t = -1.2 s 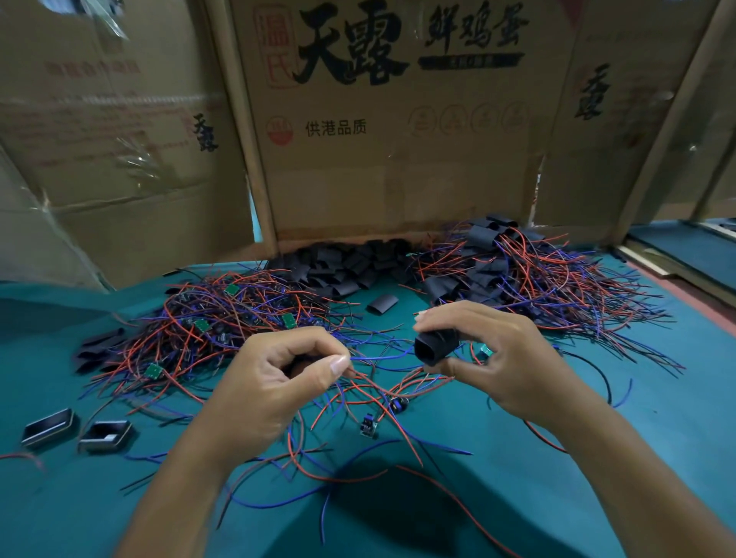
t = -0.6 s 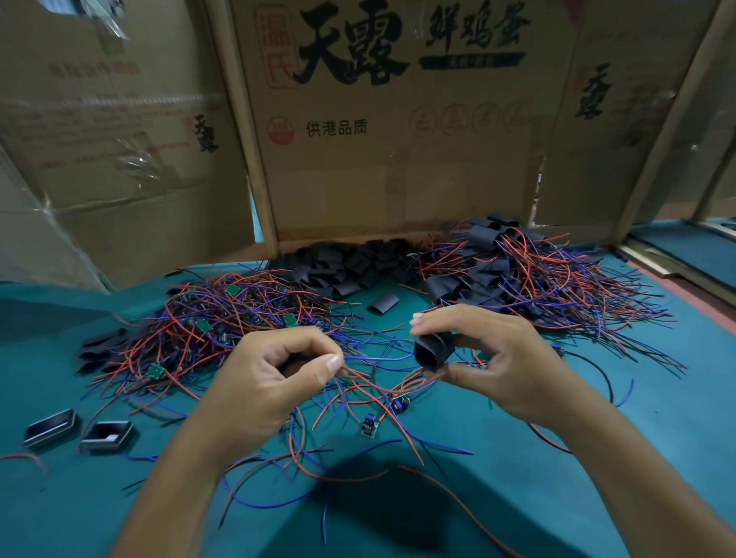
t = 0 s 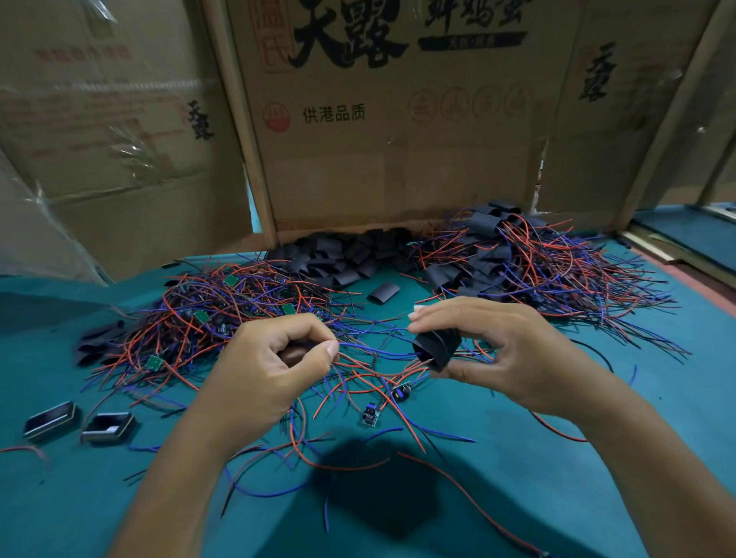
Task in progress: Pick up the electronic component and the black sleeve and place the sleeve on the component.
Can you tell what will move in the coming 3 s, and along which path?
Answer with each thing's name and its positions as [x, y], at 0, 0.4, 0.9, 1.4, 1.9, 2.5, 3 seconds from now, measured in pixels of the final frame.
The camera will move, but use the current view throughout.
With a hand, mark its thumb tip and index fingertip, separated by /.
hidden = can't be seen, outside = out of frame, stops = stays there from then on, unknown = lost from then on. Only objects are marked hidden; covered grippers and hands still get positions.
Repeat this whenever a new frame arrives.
black heat-shrink sleeve: [437, 347] [437, 351] [403, 365] [438, 343] [421, 349] stops
small circuit board with red and blue wires: [297, 354] [299, 355] [341, 368] [374, 347] [387, 350] [392, 348] [397, 353]
left hand: [334, 346]/[332, 365] [336, 347]/[332, 368] [377, 366]/[377, 343] [384, 360]/[377, 367] [397, 358]/[395, 337] [401, 355]/[395, 348] [389, 360]/[410, 350]
right hand: [431, 367]/[414, 323] [429, 373]/[415, 331] [379, 386]/[384, 352] [415, 360]/[422, 333] [403, 360]/[408, 328] [397, 373]/[399, 340] [399, 369]/[398, 336]

